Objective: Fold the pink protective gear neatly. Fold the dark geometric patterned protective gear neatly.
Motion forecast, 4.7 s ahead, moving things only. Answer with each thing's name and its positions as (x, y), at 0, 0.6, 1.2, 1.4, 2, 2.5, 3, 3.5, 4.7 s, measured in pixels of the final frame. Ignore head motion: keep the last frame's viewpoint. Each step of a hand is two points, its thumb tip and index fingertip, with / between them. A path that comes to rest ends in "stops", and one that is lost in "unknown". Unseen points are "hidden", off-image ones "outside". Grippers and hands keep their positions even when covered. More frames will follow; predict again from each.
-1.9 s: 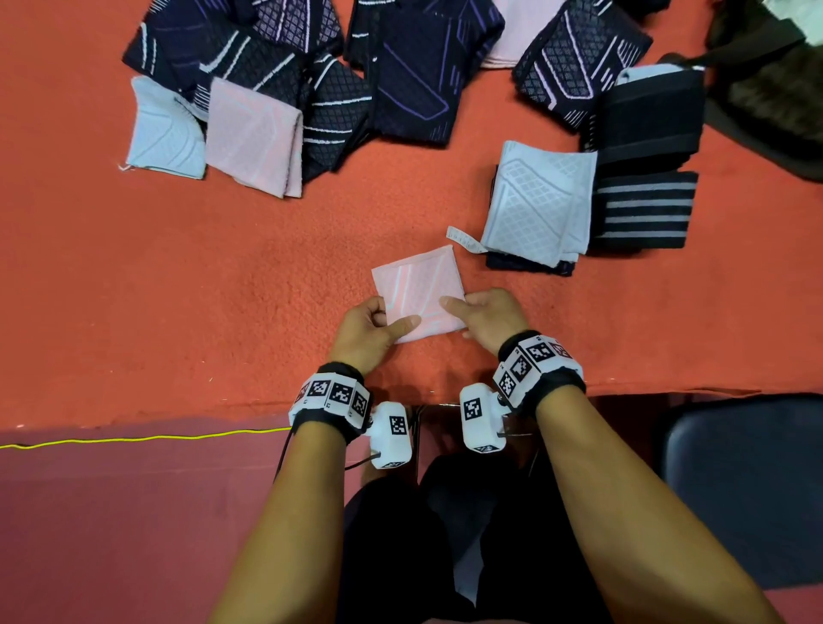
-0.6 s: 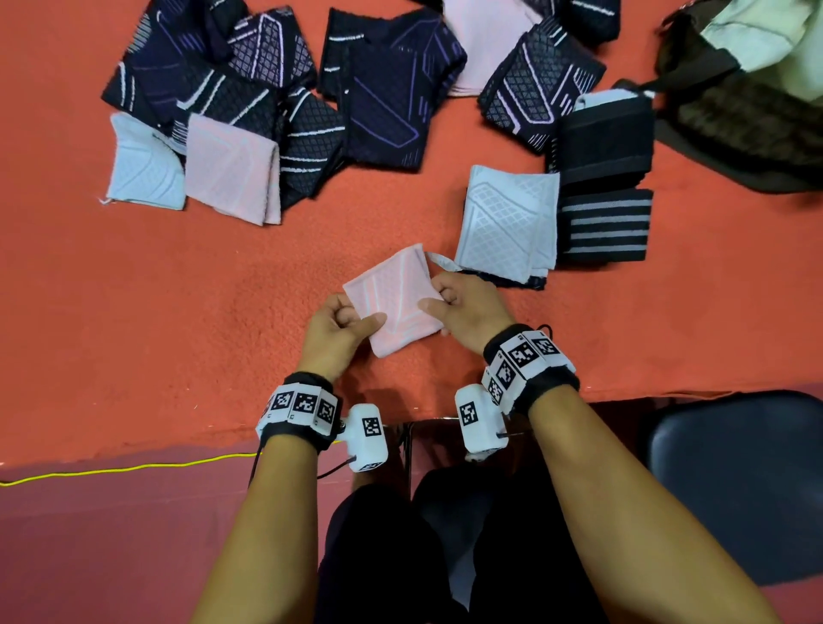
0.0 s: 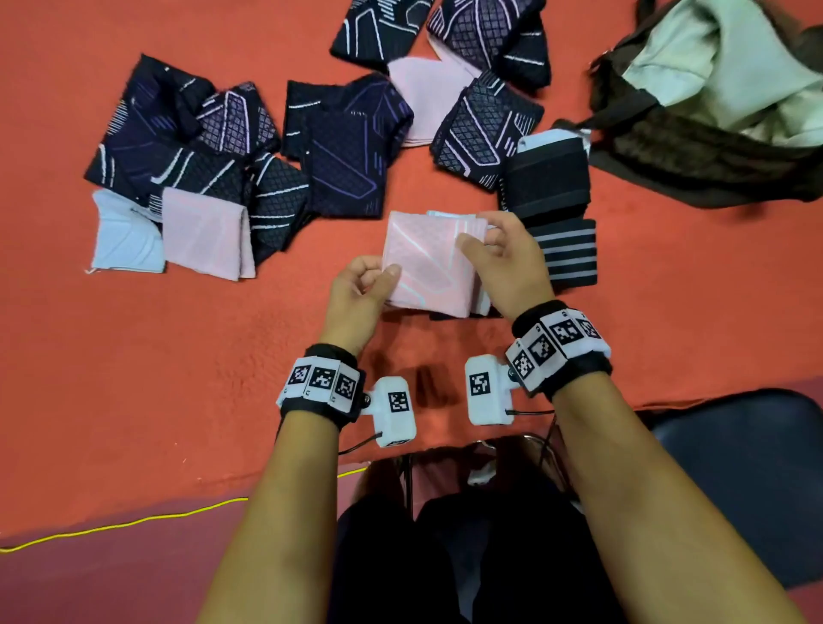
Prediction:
pink knit sleeve: (431, 264) (471, 254) (470, 246) (472, 244) (464, 253) (455, 249) stops
navy sleeve with purple lines: (347, 162) (347, 162) (347, 162) (347, 162) (347, 162) (347, 162) (344, 163) (354, 252) (365, 309)
left hand: (394, 273)/(391, 272) (429, 270)/(424, 262) (429, 264)/(429, 257) (433, 263)/(431, 258) (439, 272)/(432, 264) (362, 230)/(353, 215) (335, 232)/(326, 205) (324, 273)/(305, 251) (372, 356)/(369, 323)
right hand: (460, 238)/(468, 224) (489, 266)/(499, 262) (495, 247)/(504, 252) (498, 243)/(507, 250) (482, 270)/(475, 264) (382, 210)/(373, 207) (361, 209)/(356, 197) (359, 298)/(352, 304) (395, 297)/(398, 318)

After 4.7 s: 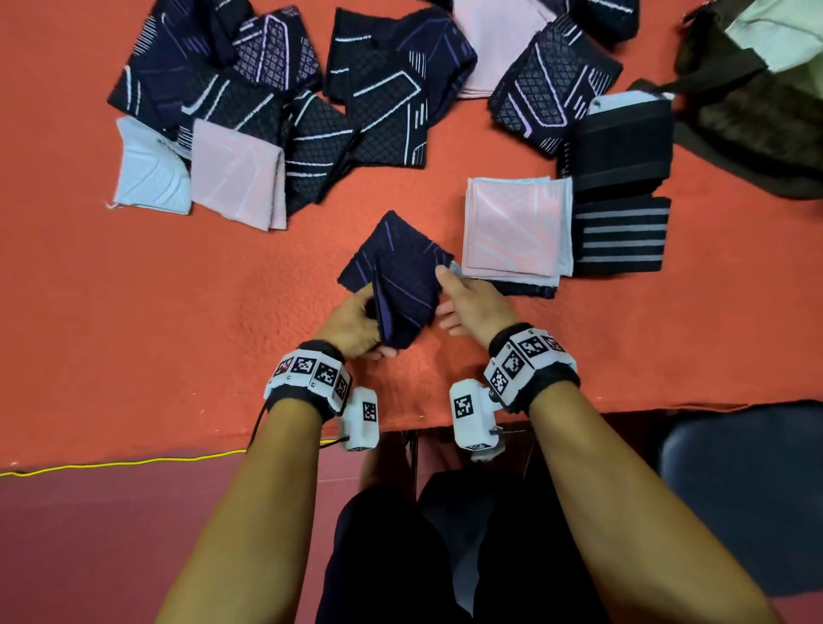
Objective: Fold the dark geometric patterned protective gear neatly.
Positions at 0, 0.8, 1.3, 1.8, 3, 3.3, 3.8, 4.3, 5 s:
navy sleeve with purple lines: (399, 277) (385, 265) (394, 280) (402, 273) (426, 254) (442, 243) (511, 221) (514, 221) (508, 228)
left hand: (402, 327)/(401, 291) (373, 306)/(391, 266) (368, 289)/(366, 255) (371, 285)/(361, 246) (396, 250)/(393, 229) (410, 235)/(405, 218) (475, 241)/(464, 211) (469, 228)/(460, 175) (475, 243)/(463, 186)
right hand: (435, 266)/(433, 289) (418, 271)/(429, 234) (424, 280)/(411, 257) (430, 265)/(427, 247) (464, 202)/(483, 228) (472, 241)/(486, 228) (546, 215)/(585, 182) (544, 230)/(564, 202) (511, 237)/(524, 204)

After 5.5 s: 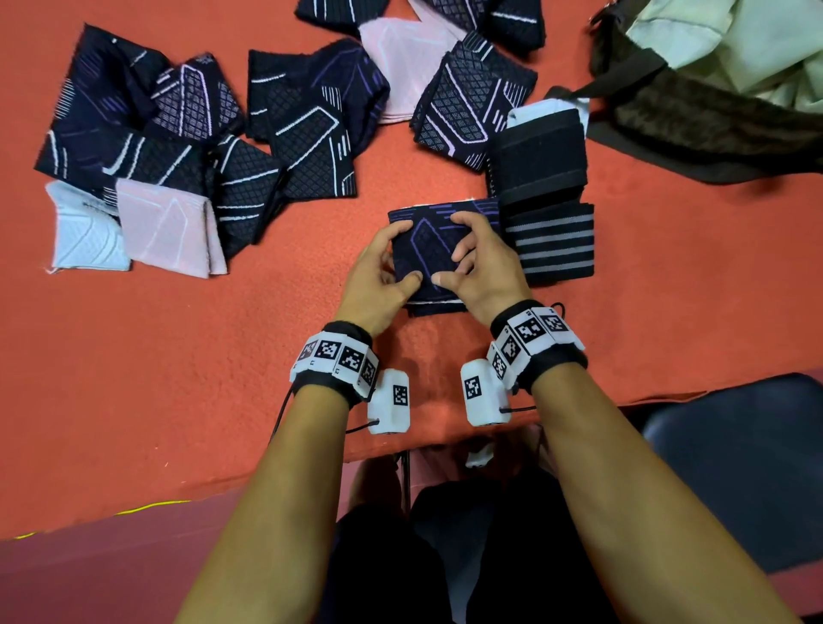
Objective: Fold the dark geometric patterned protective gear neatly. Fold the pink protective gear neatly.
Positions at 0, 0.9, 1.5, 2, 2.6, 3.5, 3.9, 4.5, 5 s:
navy sleeve with purple lines: (437, 250) (461, 243) stops
pink knit sleeve: (170, 228) (170, 228) (165, 224) (194, 230) (266, 299) (324, 302) (325, 305) (303, 260) (298, 245)
left hand: (419, 276)/(413, 225) (332, 285)/(338, 263) (139, 270)/(146, 250) (138, 240)/(137, 205) (213, 275)/(229, 246) (271, 307)/(286, 274) (269, 287)/(281, 285) (262, 268)/(242, 239) (279, 275)/(270, 246)
right hand: (433, 277)/(452, 218) (386, 242)/(376, 223) (167, 253)/(169, 229) (190, 227)/(192, 193) (259, 255)/(261, 248) (343, 256)/(324, 250) (338, 254)/(326, 249) (321, 230)/(325, 228) (327, 252)/(302, 224)

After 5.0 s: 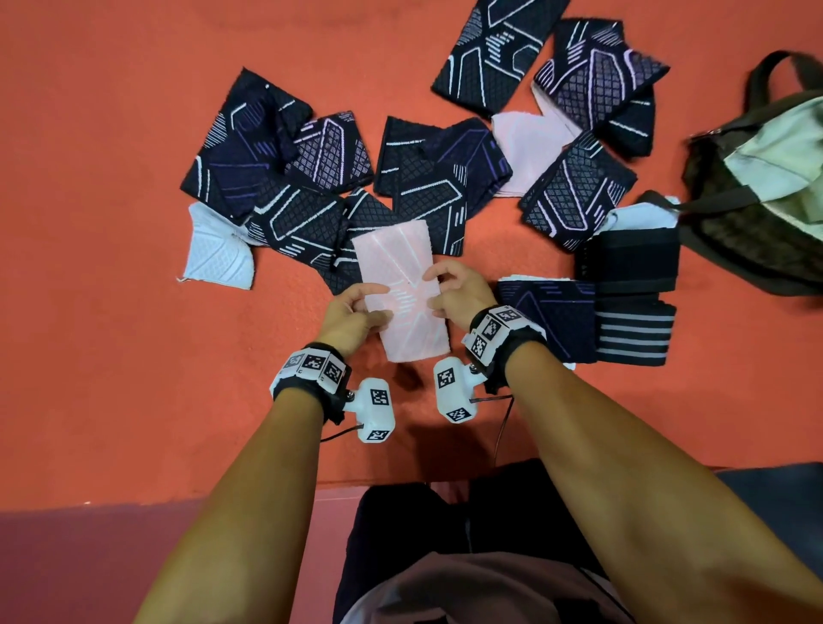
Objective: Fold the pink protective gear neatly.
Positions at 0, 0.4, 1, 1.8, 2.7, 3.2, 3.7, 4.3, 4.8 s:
pink knit sleeve: (401, 291) (405, 279) (411, 286) (408, 316) (379, 312) (400, 318) (405, 319) (398, 313) (413, 298)
left hand: (389, 320)/(387, 296) (390, 315)/(385, 285) (413, 322)/(400, 284) (397, 309)/(398, 303) (372, 319)/(356, 303) (363, 313)/(373, 304) (386, 308)/(383, 299) (374, 301)/(382, 305) (390, 286)/(399, 287)
right hand: (435, 308)/(422, 285) (439, 304)/(422, 276) (447, 298)/(414, 278) (418, 304)/(430, 292) (393, 304)/(395, 302) (420, 305)/(428, 310) (430, 304)/(439, 306) (418, 303)/(429, 295) (433, 290)/(450, 270)

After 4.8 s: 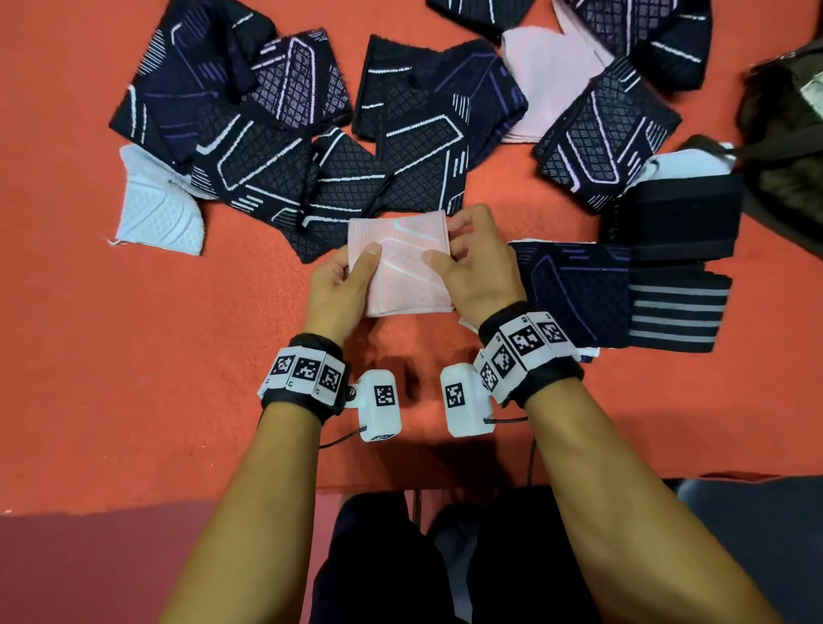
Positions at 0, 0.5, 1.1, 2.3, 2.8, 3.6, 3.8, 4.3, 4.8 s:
pink knit sleeve: (401, 264) (504, 247) (571, 289) (567, 233) (554, 226) (557, 217) stops
left hand: (373, 249)/(384, 251) (471, 231)/(474, 226) (539, 285)/(502, 278) (538, 241)/(521, 225) (539, 231)/(517, 217) (558, 225)/(521, 215) (535, 195)/(518, 219) (309, 201)/(319, 191) (243, 222)/(222, 203)
right hand: (427, 254)/(449, 229) (534, 235)/(559, 208) (600, 280)/(618, 275) (618, 250)/(624, 244) (660, 217)/(668, 203) (575, 221)/(577, 229) (566, 209)/(563, 214) (352, 193)/(354, 193) (286, 181)/(292, 134)

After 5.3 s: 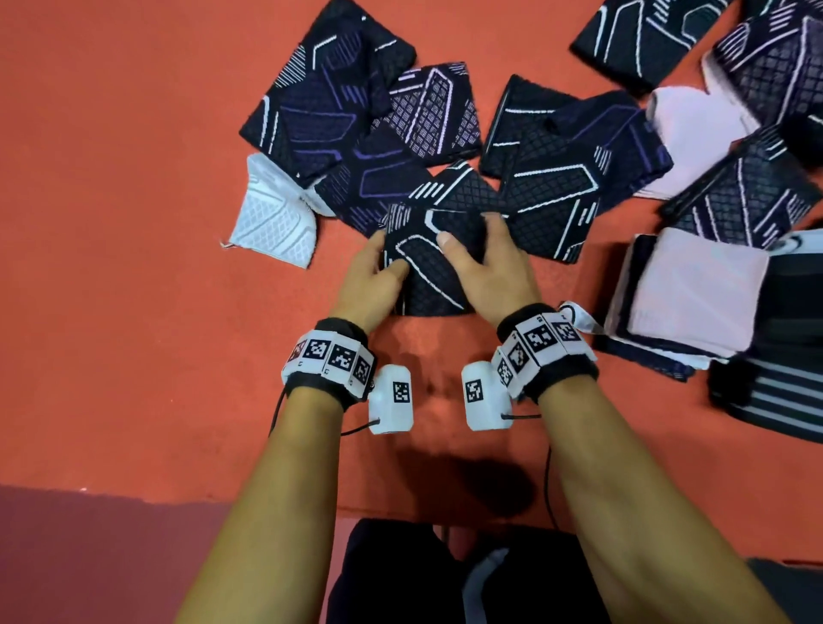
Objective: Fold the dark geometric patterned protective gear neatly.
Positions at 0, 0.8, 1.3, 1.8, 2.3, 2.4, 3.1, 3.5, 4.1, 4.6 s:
black sleeve with white geometric lines: (433, 260) (513, 308) (475, 302) (469, 299) (471, 296) (471, 297) (484, 317) (512, 357) (569, 398) (618, 403)
left hand: (407, 267)/(418, 236) (481, 299)/(490, 299) (429, 309)/(433, 299) (431, 310)/(416, 289) (447, 329)/(444, 288) (445, 328)/(443, 285) (450, 319)/(451, 305) (481, 323)/(476, 323) (546, 385)/(535, 351) (603, 388)/(587, 349)
right hand: (444, 234)/(463, 219) (551, 257)/(552, 264) (542, 279)/(534, 282) (515, 300)/(491, 274) (509, 313)/(508, 284) (510, 313)/(512, 283) (519, 332)/(531, 324) (549, 333)/(558, 328) (613, 372)/(598, 376) (657, 386)/(666, 403)

